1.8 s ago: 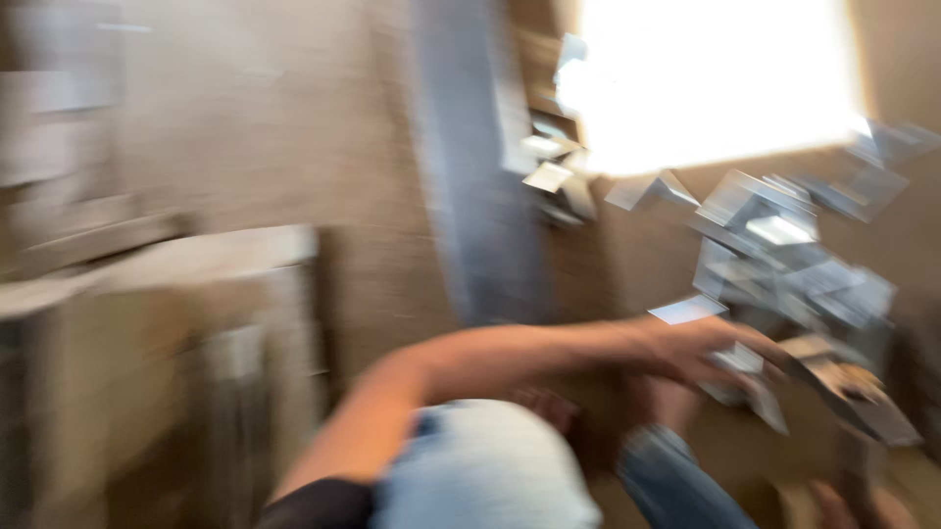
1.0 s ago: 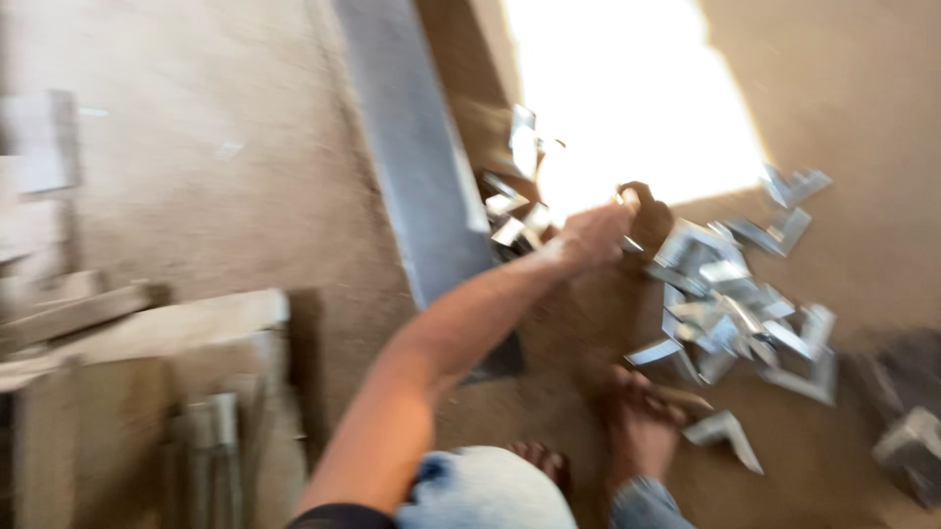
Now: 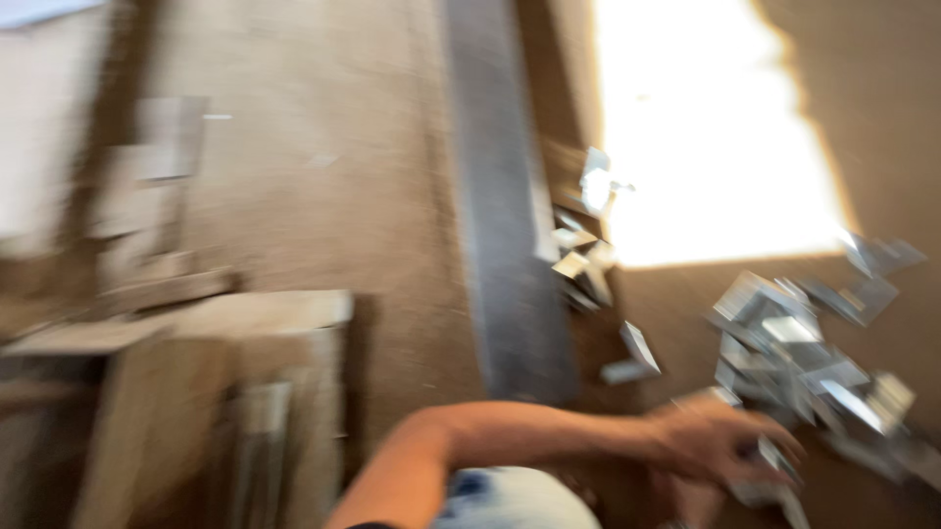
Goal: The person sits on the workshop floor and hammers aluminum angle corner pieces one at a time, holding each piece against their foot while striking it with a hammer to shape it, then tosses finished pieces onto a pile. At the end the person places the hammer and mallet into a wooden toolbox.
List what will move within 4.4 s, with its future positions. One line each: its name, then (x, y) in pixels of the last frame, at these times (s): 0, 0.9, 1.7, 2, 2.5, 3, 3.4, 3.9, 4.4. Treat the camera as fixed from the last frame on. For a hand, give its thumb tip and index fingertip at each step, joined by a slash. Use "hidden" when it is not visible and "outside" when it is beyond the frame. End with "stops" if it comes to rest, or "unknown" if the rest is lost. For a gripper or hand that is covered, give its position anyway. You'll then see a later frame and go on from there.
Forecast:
aluminum corner piece: (772, 463) (729, 466) (738, 485) (731, 471) (726, 467) (870, 457) (843, 398) hidden hidden
aluminum corner piece: (638, 357) (638, 357) (638, 357) (638, 357) (638, 357) (638, 357) (615, 337) (774, 312) (884, 387)
aluminum corner piece: hidden (592, 273) (592, 273) (592, 273) (592, 273) (592, 273) (592, 273) (592, 273) (649, 281)
left hand: (780, 489)/(794, 461) (744, 489)/(765, 455) outside/(784, 483) (765, 493)/(775, 469) (735, 494)/(765, 459) (875, 489)/(896, 378) (623, 372)/(628, 358) (763, 320)/(774, 296) (628, 280)/(623, 273)
right hand: (851, 472)/(837, 481) outside outside outside outside outside outside outside outside

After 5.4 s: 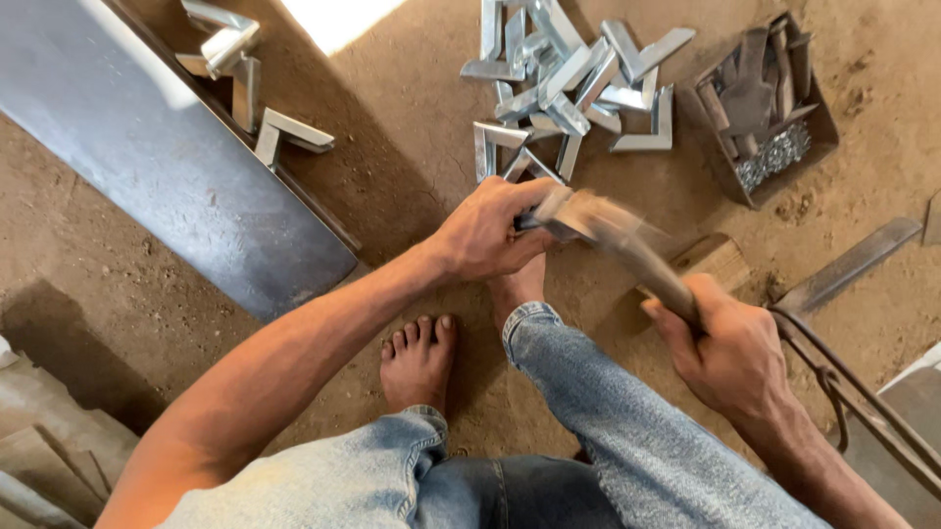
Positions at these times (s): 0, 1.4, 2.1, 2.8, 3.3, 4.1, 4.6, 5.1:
hammer with wooden handle: (625, 250) (688, 272) (736, 244) (813, 264) (758, 309) (773, 233) (709, 346) (657, 230)
aluminum corner piece: (535, 215) (550, 217) (592, 101) stops
aluminum corner piece: (493, 140) (493, 140) (489, 137) (543, 211) (551, 216) (561, 227) (556, 217) (551, 216)
left hand: (566, 237)/(577, 200) (565, 237)/(581, 199) (484, 147)/(479, 114) (575, 231)/(569, 197) (569, 241)/(576, 202) (571, 257)/(576, 222) (569, 236)/(592, 188) (556, 234)/(591, 174)
right hand: (662, 312)/(676, 310) (669, 309)/(693, 304) (694, 296)/(685, 309) (751, 324)/(733, 329) (696, 322)/(710, 318) (723, 313)/(714, 319) (656, 319)/(674, 304) (655, 292)/(666, 287)

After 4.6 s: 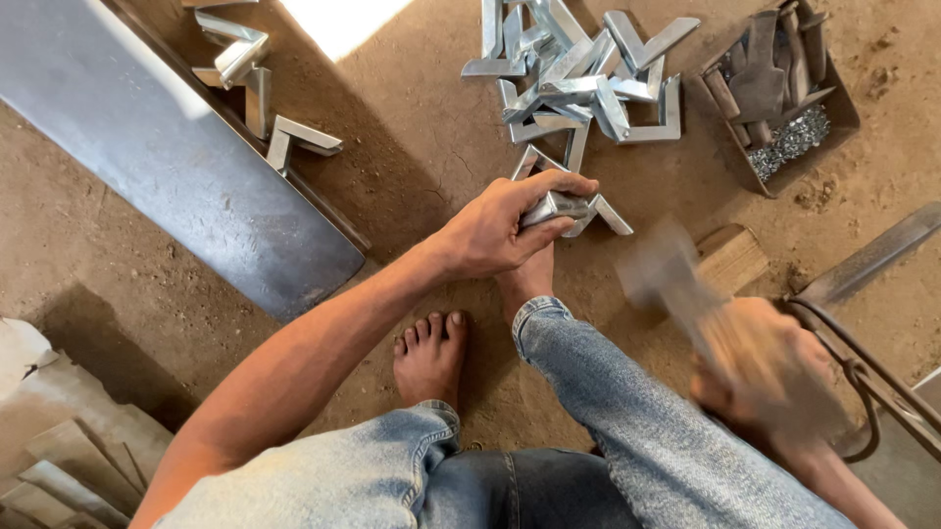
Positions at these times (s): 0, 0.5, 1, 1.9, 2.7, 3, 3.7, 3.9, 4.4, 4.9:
hammer with wooden handle: (720, 338) (666, 222) (833, 239) (750, 209) (650, 214) (623, 229) (867, 361) (637, 217) (631, 281) (772, 209)
aluminum corner piece: (556, 210) (552, 210) (583, 160) stops
aluminum corner piece: outside outside outside (441, 112) (554, 208) (546, 208) (558, 207) (566, 218) (546, 209) (597, 93)
left hand: (574, 229)/(595, 181) (562, 229)/(595, 167) outside (450, 110)/(428, 101) (571, 232)/(567, 190) (562, 228)/(562, 190) (584, 244)/(584, 214) (575, 233)/(584, 197) (575, 234)/(599, 182) (351, 55)/(351, 32)
right hand: (666, 312)/(684, 296) (665, 285)/(677, 280) (724, 317)/(698, 323) (694, 312)/(676, 322) (677, 292)/(699, 299) (660, 292)/(681, 284) (753, 332)/(742, 332) (693, 295)/(701, 296) (659, 296)/(685, 290) (745, 282)/(721, 294)

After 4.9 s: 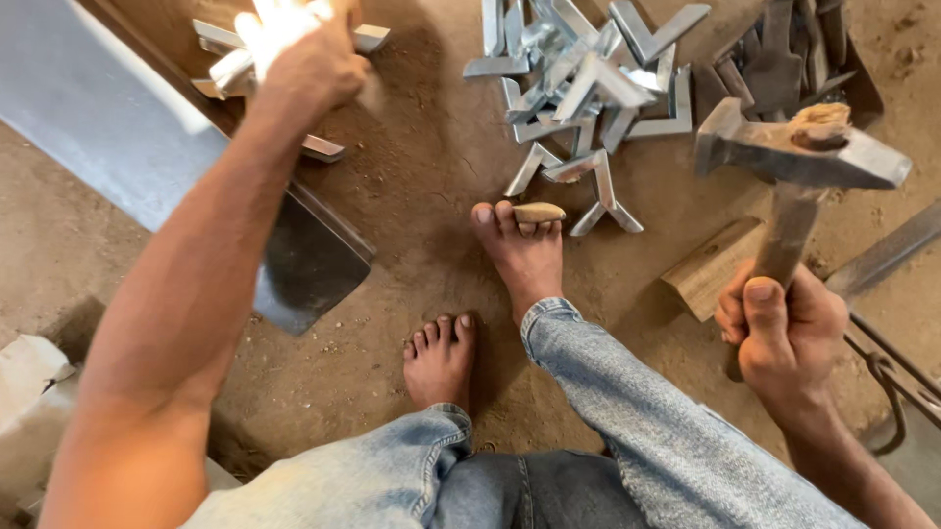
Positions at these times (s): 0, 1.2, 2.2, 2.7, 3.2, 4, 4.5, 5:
hammer with wooden handle: (791, 206) (630, 255) (649, 241) (674, 315) (785, 216) (890, 327) (626, 235) (734, 243)
aluminum corner piece: (360, 41) (548, 211) (551, 215) (563, 209) (528, 100) stops
aluminum corner piece: (231, 68) (231, 68) (231, 68) (231, 68) (248, 22) (554, 211) (545, 215) (567, 235)
aluminum corner piece: hidden (219, 45) (219, 45) (219, 45) (271, 11) (580, 239) stops
left hand: (350, 58)/(349, 34) (577, 234)/(578, 195) (575, 225)/(583, 183) (566, 228)/(588, 175) (314, 48)/outside (586, 233)/(590, 180) (572, 233)/(580, 190) (558, 246)/(577, 194)
right hand: (763, 282)/(737, 294) (676, 297)/(697, 290) (701, 309)/(707, 302) (674, 299)/(698, 283) (745, 284)/(725, 298) (809, 358)/(778, 334) (683, 303)/(700, 290) (712, 297)/(725, 310)

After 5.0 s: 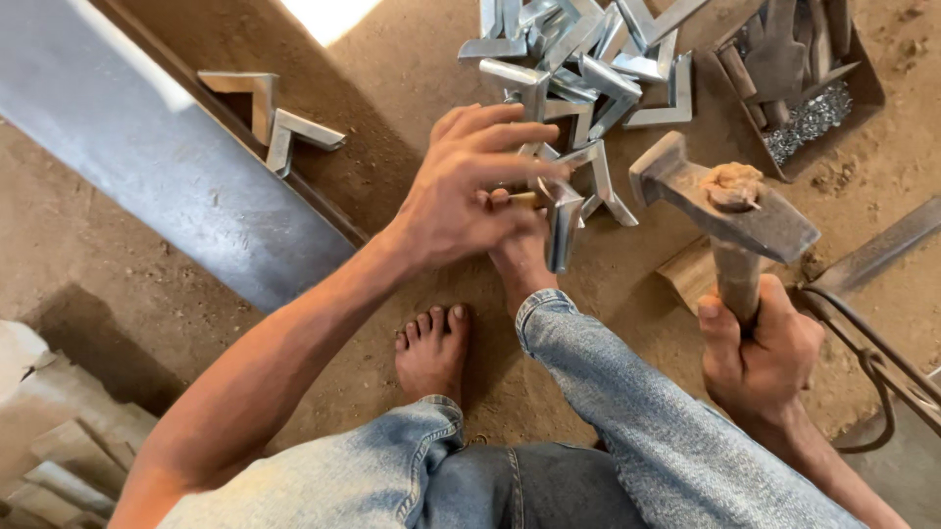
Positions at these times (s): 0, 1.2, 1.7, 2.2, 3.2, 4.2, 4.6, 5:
hammer with wooden handle: (732, 235) (670, 210) (767, 219) (766, 217) (650, 299) (774, 305) (649, 312) (821, 199)
aluminum corner piece: (563, 223) (562, 199) (611, 76) hidden hidden hidden hidden hidden
aluminum corner piece: (253, 91) (253, 91) (229, 67) (589, 184) (560, 200) (564, 197) (567, 197) (624, 65)
aluminum corner piece: (293, 132) (293, 132) (293, 132) (293, 132) (293, 132) (293, 132) (293, 132) (396, 148)
left hand: (554, 234)/(574, 181) (588, 218)/(614, 141) (321, 98)/(299, 85) (575, 183)/(578, 138) (574, 222)/(577, 181) (579, 216)/(592, 172) (562, 221)/(594, 170) (477, 94)/outside
right hand: (708, 289)/(721, 302) (686, 288)/(693, 285) (732, 292)/(711, 305) (735, 296)/(714, 307) (666, 281)/(689, 278) (696, 298)/(717, 288) (669, 306)/(695, 297) (761, 283)/(739, 302)

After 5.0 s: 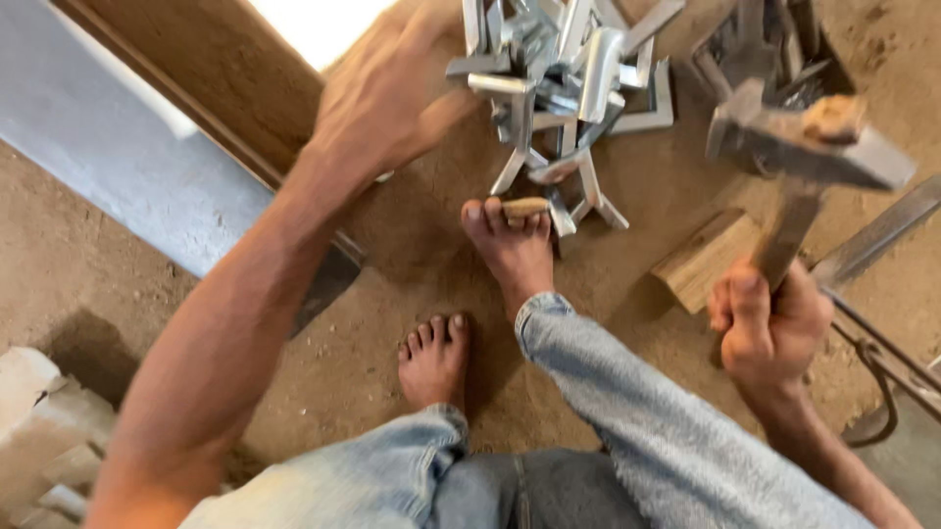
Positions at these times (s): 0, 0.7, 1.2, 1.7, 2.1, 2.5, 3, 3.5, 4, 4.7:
hammer with wooden handle: (798, 191) (756, 205) (652, 228) (602, 241) (823, 225) (659, 198) (604, 246) (752, 228) (670, 288) (650, 276)
aluminum corner piece: (600, 73) (641, 19) (641, 19) (641, 19) (641, 19) (641, 19) (641, 19) (641, 19) (641, 19) hidden
aluminum corner piece: (412, 172) (562, 180) (537, 200) (535, 194) (548, 212) (550, 203) (545, 196) (602, 193) hidden hidden
pile of aluminum corner pieces: (566, 73) (566, 73) (566, 73) (566, 73) (566, 73) (566, 73) (566, 73) (566, 73) (566, 73) outside
left hand: (464, 107)/(442, 20) (567, 224)/(553, 192) (560, 222)/(565, 176) (545, 220)/(562, 167) (574, 231)/(572, 211) (570, 220)/(575, 187) (570, 223)/(583, 134) (606, 176)/(586, 184) (478, 192)/(519, 79) (516, 12)/outside
right hand: (747, 275)/(729, 295) (732, 280)/(722, 294) (681, 297)/(699, 291) (659, 293)/(683, 292) (754, 305)/(750, 321) (682, 288)/(694, 286) (655, 282)/(675, 278) (718, 282)/(722, 294) (635, 318)/(684, 275) (569, 61)/outside

